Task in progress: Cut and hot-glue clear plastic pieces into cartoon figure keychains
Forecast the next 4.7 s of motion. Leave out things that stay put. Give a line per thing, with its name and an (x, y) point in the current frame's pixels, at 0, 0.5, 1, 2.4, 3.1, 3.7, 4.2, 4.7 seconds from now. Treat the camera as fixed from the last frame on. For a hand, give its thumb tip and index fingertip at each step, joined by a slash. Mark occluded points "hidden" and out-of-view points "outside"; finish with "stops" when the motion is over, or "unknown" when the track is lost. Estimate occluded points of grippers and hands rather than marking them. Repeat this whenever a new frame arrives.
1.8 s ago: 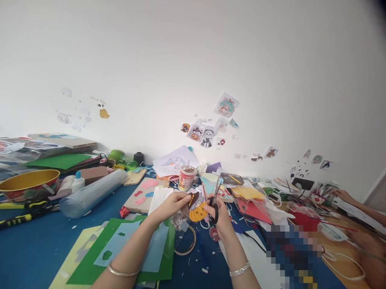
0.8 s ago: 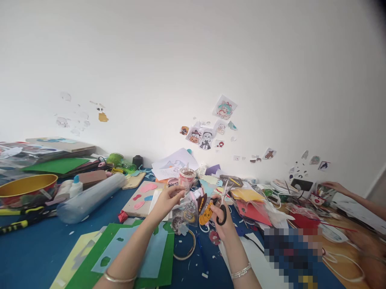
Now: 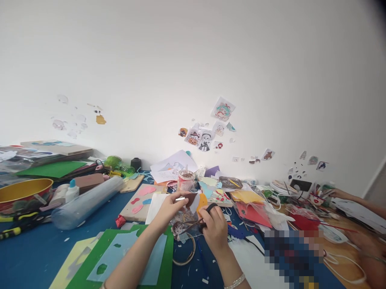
black-handled scissors: (198, 222) (192, 222) (225, 207) (206, 204) (220, 203) (221, 202) (213, 206) (219, 205)
orange pumpkin cutout with brown hat: (198, 201) (200, 201) (206, 212) (253, 256) stops
clear plastic piece: hidden hidden hidden hidden hidden (183, 206) (197, 201) (200, 199)
left hand: (190, 199)/(192, 194) (192, 199)/(193, 196) (200, 208)/(200, 209) (188, 192)/(186, 199) unknown
right hand: (207, 214)/(198, 211) (199, 217)/(191, 215) (213, 203)/(219, 203) (195, 204)/(199, 199) (212, 201)/(214, 199) (212, 201)/(215, 197) (204, 206)/(209, 201) (208, 203)/(213, 197)

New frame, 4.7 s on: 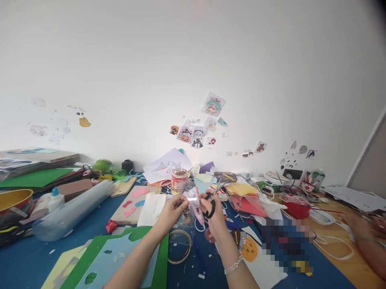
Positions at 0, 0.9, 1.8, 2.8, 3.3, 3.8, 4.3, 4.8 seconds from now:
black-handled scissors: (212, 201) (212, 203) (223, 198) (223, 195) (216, 198) (221, 197) (219, 198) (218, 199)
clear plastic piece: (192, 197) (199, 203) (206, 197) (207, 193) (198, 199) (206, 201) (201, 203) (199, 204)
small brown-haired cartoon figure cutout: hidden hidden hidden (165, 225) (165, 223) (164, 222) (197, 209) (199, 209)
left hand: (189, 200)/(188, 205) (197, 209)/(198, 203) (198, 215)/(200, 213) (156, 184)/(157, 176) (187, 202)/(190, 196) (171, 222)/(168, 222) (192, 207)/(191, 216) (197, 209)/(194, 199)
right hand: (201, 199)/(206, 193) (203, 199)/(209, 193) (213, 196)/(219, 193) (214, 193)/(219, 189) (206, 197)/(210, 193) (212, 196)/(217, 193) (210, 197)/(216, 196) (209, 198)/(214, 196)

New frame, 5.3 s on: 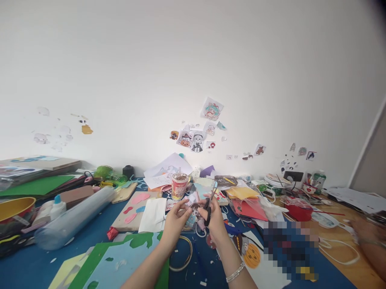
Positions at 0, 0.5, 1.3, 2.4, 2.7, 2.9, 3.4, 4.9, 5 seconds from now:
black-handled scissors: (210, 206) (213, 207) (202, 209) (192, 219) stops
clear plastic piece: (194, 204) (194, 202) (188, 196) (185, 199) (182, 198) (181, 198) (182, 199) (186, 201) (186, 201)
small brown-haired cartoon figure cutout: (195, 207) (195, 205) (184, 197) (178, 200) (176, 198) (175, 198) (175, 199) (180, 202) (180, 202)
left hand: (193, 207)/(189, 200) (199, 212)/(198, 208) (182, 202)/(183, 194) (179, 197)/(180, 191) (177, 195)/(178, 191) (177, 195)/(177, 191) (177, 196)/(178, 191) (180, 200)/(181, 196) (181, 200)/(182, 196)
right hand: (198, 208)/(204, 197) (202, 205)/(207, 198) (190, 212)/(195, 202) (181, 226)/(183, 217) (179, 227)/(182, 220) (180, 225)/(181, 221) (178, 225)/(182, 223) (183, 218)/(181, 207) (184, 217)/(182, 205)

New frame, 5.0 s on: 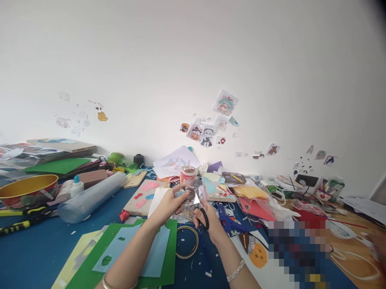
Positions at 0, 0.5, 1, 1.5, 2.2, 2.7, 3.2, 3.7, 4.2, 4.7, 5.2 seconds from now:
small brown-haired cartoon figure cutout: (189, 193) (191, 195) (193, 197) (193, 198) (193, 200) (193, 200) (193, 201) stops
left hand: (191, 191)/(191, 188) (193, 192)/(191, 188) (194, 193)/(193, 192) (195, 195)/(193, 195) (196, 196)/(194, 196) (196, 197)/(194, 199) (196, 199)/(194, 200) (197, 200)/(196, 200) (194, 200)/(197, 197) (194, 200)/(194, 199) (193, 201)/(194, 200)
right hand: (194, 208)/(190, 197) (194, 208)/(190, 209) (196, 206)/(195, 213) (197, 205)/(198, 216) (196, 206)/(202, 217) (198, 205)/(202, 219) (199, 207)/(202, 218) (201, 206)/(205, 218) (207, 208)/(200, 218) (202, 205)/(201, 221) (198, 204)/(200, 220)

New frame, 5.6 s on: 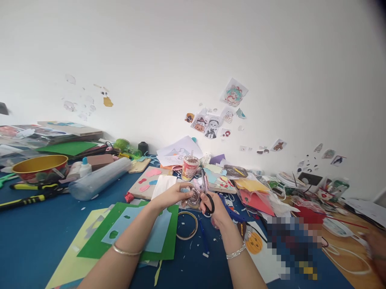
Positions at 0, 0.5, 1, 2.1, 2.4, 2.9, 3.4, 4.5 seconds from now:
black-handled scissors: (206, 196) (211, 194) (225, 190) (220, 191) (223, 191) (218, 192) hidden (202, 199)
clear plastic piece: (197, 192) (198, 185) (203, 187) (198, 188) (197, 190) (199, 189) (199, 186) (194, 179)
small brown-haired cartoon figure cutout: (194, 195) (194, 186) (198, 189) (193, 191) (194, 193) (197, 192) (196, 188) (188, 181)
left hand: (196, 192)/(197, 194) (194, 184)/(199, 180) (199, 187)/(202, 186) (188, 175)/(198, 180) (185, 177)/(200, 181) (198, 182)/(202, 183) (201, 184)/(199, 182) (194, 179)/(192, 178)
right hand: (201, 191)/(203, 208) (210, 196)/(199, 194) (218, 184)/(218, 186) (210, 188)/(212, 189) (213, 188)/(214, 189) (210, 189)/(212, 188) unknown

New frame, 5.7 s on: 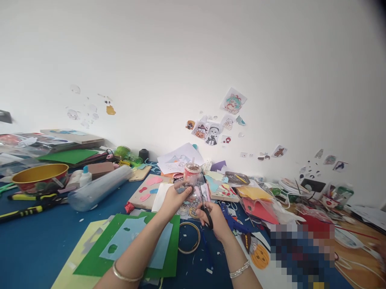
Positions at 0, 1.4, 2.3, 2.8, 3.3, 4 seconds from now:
small brown-haired cartoon figure cutout: (188, 189) (192, 193) stops
left hand: (195, 187)/(192, 185) (198, 191)/(197, 190) (197, 191)/(196, 189) (199, 193)/(197, 192) stops
right hand: (193, 211)/(197, 212) (195, 210)/(197, 208) (197, 206)/(206, 185) (197, 205)/(207, 187) (199, 205)/(208, 183) (199, 202)/(207, 186)

